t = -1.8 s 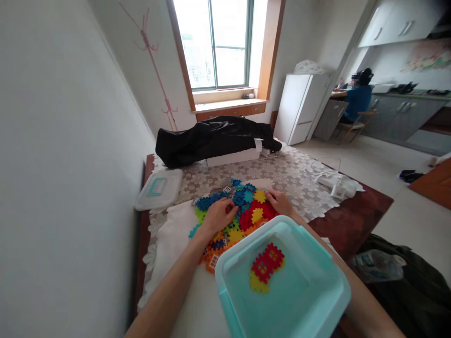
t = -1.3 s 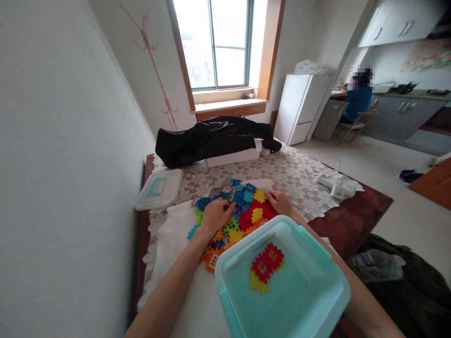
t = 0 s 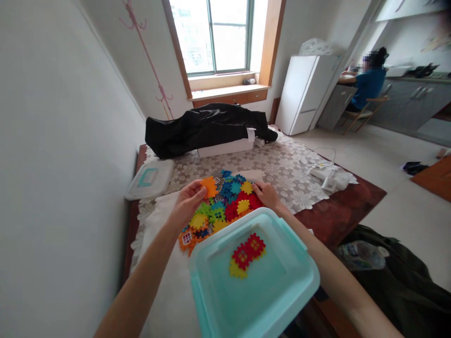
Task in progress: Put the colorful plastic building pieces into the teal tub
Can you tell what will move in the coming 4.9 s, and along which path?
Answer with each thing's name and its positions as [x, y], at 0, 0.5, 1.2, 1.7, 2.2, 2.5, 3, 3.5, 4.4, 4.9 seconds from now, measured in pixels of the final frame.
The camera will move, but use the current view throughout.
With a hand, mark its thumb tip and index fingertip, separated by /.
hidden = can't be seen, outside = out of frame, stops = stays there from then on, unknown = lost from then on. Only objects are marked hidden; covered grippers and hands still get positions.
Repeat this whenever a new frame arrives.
orange square building piece: [209, 187] [233, 239] [233, 290] stops
green window building piece: hidden hidden hidden [222, 215] [222, 215] [222, 215] [217, 211] [207, 203] [241, 292] [241, 292]
yellow square building piece: [247, 187] [247, 187] [247, 187] [247, 187] [247, 187] [247, 187] [247, 187] [247, 187] [247, 187] [237, 189]
left hand: [208, 190]/[208, 186] [232, 242]/[235, 230] [225, 214]/[229, 212] [214, 211]/[215, 207] [217, 210]/[216, 208] [217, 211]/[218, 205] [212, 207]/[213, 207] [200, 200]/[201, 198] [225, 217]/[230, 218] [227, 218]/[225, 219]
right hand: [254, 185]/[254, 193] [255, 186]/[257, 194] [255, 188]/[262, 197] [240, 187]/[249, 195] [240, 190]/[251, 197] [240, 190]/[251, 197] [240, 190]/[251, 197] [240, 190]/[250, 197] stops

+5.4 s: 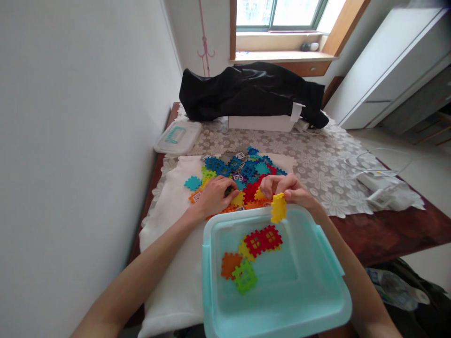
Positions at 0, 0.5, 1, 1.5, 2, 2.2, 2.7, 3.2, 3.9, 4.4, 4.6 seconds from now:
yellow square building piece: [278, 207] [262, 258] stops
yellow square building piece: [238, 198] [236, 185] [238, 180] [239, 181] [244, 186] [244, 185] [244, 187] [276, 193] [275, 276] stops
red window building piece: hidden hidden [264, 178] [267, 173] [284, 210] [293, 216] [289, 268] stops
left hand: [238, 191]/[236, 192] [233, 179]/[230, 184] [234, 181]/[233, 180] [235, 183]/[235, 183] [239, 188]/[237, 187] [239, 187]/[238, 187] [240, 188]/[238, 190] [239, 197]/[240, 188] [235, 195]/[238, 193] [235, 193]/[239, 194] [236, 191]/[240, 182]
right hand: [285, 196]/[280, 204] [260, 179]/[257, 183] [260, 177]/[258, 173] [272, 168]/[269, 166] [283, 195]/[284, 193] [287, 204]/[286, 208] [247, 189]/[248, 188] [280, 188]/[277, 192] [285, 202]/[277, 213] [247, 189]/[247, 186] [246, 193]/[245, 186]

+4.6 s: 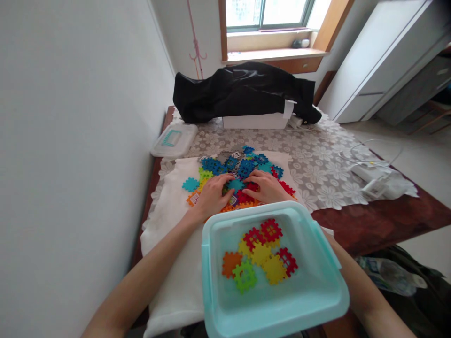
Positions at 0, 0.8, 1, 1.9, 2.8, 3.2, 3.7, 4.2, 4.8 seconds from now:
turquoise square building piece: [237, 185] [236, 188] [235, 189] [234, 187] [233, 184] [233, 183] [235, 187] [236, 189] [271, 185]
red toothed building piece: hidden hidden hidden [245, 193] [247, 184] [248, 178] [274, 226] [277, 232] [277, 232]
left hand: [233, 190]/[237, 181] [231, 186]/[235, 183] [231, 186]/[235, 184] [236, 190]/[235, 188] [234, 187]/[232, 185] [234, 186]/[231, 184] [237, 188]/[231, 191] [238, 190]/[232, 193] [239, 199]/[240, 192]
right hand: [243, 191]/[243, 185] [240, 195]/[241, 194] [241, 193]/[240, 193] [245, 185]/[244, 182] [249, 177]/[251, 179] [258, 171]/[259, 173] [268, 205]/[265, 210] [241, 190]/[242, 190] [273, 180]/[273, 185]

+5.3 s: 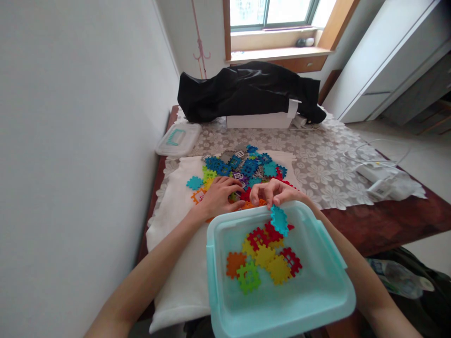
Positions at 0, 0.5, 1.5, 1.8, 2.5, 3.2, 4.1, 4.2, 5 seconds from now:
turquoise square building piece: [279, 221] [277, 238] stops
red window building piece: [247, 195] [249, 191] [273, 185] [279, 215] [235, 243] stops
purple piece with white window: hidden hidden hidden hidden [241, 189] [240, 187] [247, 255] stops
left hand: [245, 203]/[245, 195] [243, 196]/[243, 193] [240, 198]/[242, 194] [241, 197]/[242, 193] [235, 196]/[240, 193] [235, 185]/[239, 184] [242, 197]/[243, 189] [244, 199]/[244, 191] [239, 195]/[244, 191]
right hand: [277, 206]/[273, 210] [247, 188]/[244, 185] [274, 187]/[272, 189] [283, 205]/[273, 208] [247, 186]/[248, 188] [244, 191]/[247, 194] [275, 206]/[271, 211] [271, 197]/[266, 204] [247, 184]/[250, 186]

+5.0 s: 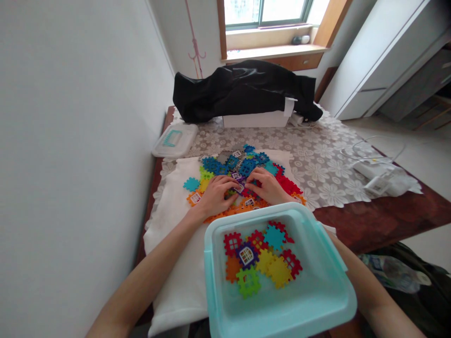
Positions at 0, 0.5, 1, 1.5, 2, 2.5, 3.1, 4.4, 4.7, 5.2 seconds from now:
red window building piece: [247, 192] [244, 190] [241, 188] [242, 184] [268, 205] [256, 240] stops
turquoise square building piece: hidden hidden hidden [248, 192] [248, 192] [248, 192] [247, 190] [240, 185] [239, 185] [259, 184]
left hand: [236, 195]/[242, 191] [241, 198]/[242, 191] [238, 189]/[238, 189] [237, 188]/[237, 188] [237, 198]/[242, 193] [238, 194]/[239, 194] [232, 195]/[237, 192] [239, 191]/[234, 194] [238, 190]/[233, 194] [238, 200]/[242, 190]
right hand: [245, 184]/[247, 186] [247, 185]/[248, 185] [243, 189]/[246, 190] [247, 181]/[253, 186] [270, 193]/[272, 195] [267, 193]/[262, 202] [244, 193]/[242, 184] [243, 186]/[253, 193] [243, 187]/[245, 188] [264, 181]/[263, 182]

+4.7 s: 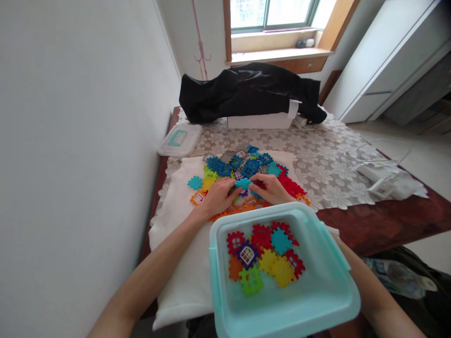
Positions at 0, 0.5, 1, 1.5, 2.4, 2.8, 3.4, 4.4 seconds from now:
turquoise square building piece: [243, 184] [263, 183] [273, 214] [266, 234] stops
lime green window building piece: hidden [235, 194] [235, 194] [233, 188] [241, 186] [241, 188] [266, 189] [258, 240]
left hand: [242, 189]/[237, 193] [241, 199]/[245, 190] [243, 195]/[242, 193] [240, 188]/[242, 188] [237, 189]/[243, 192] [239, 189]/[243, 186] [241, 194]/[242, 184] [243, 190]/[240, 185]
right hand: [247, 186]/[249, 187] [268, 180]/[267, 181] [274, 206]/[268, 207] [260, 186]/[254, 192] [244, 196]/[244, 194] [245, 192]/[248, 194] [269, 184]/[269, 190] [247, 186]/[247, 185]

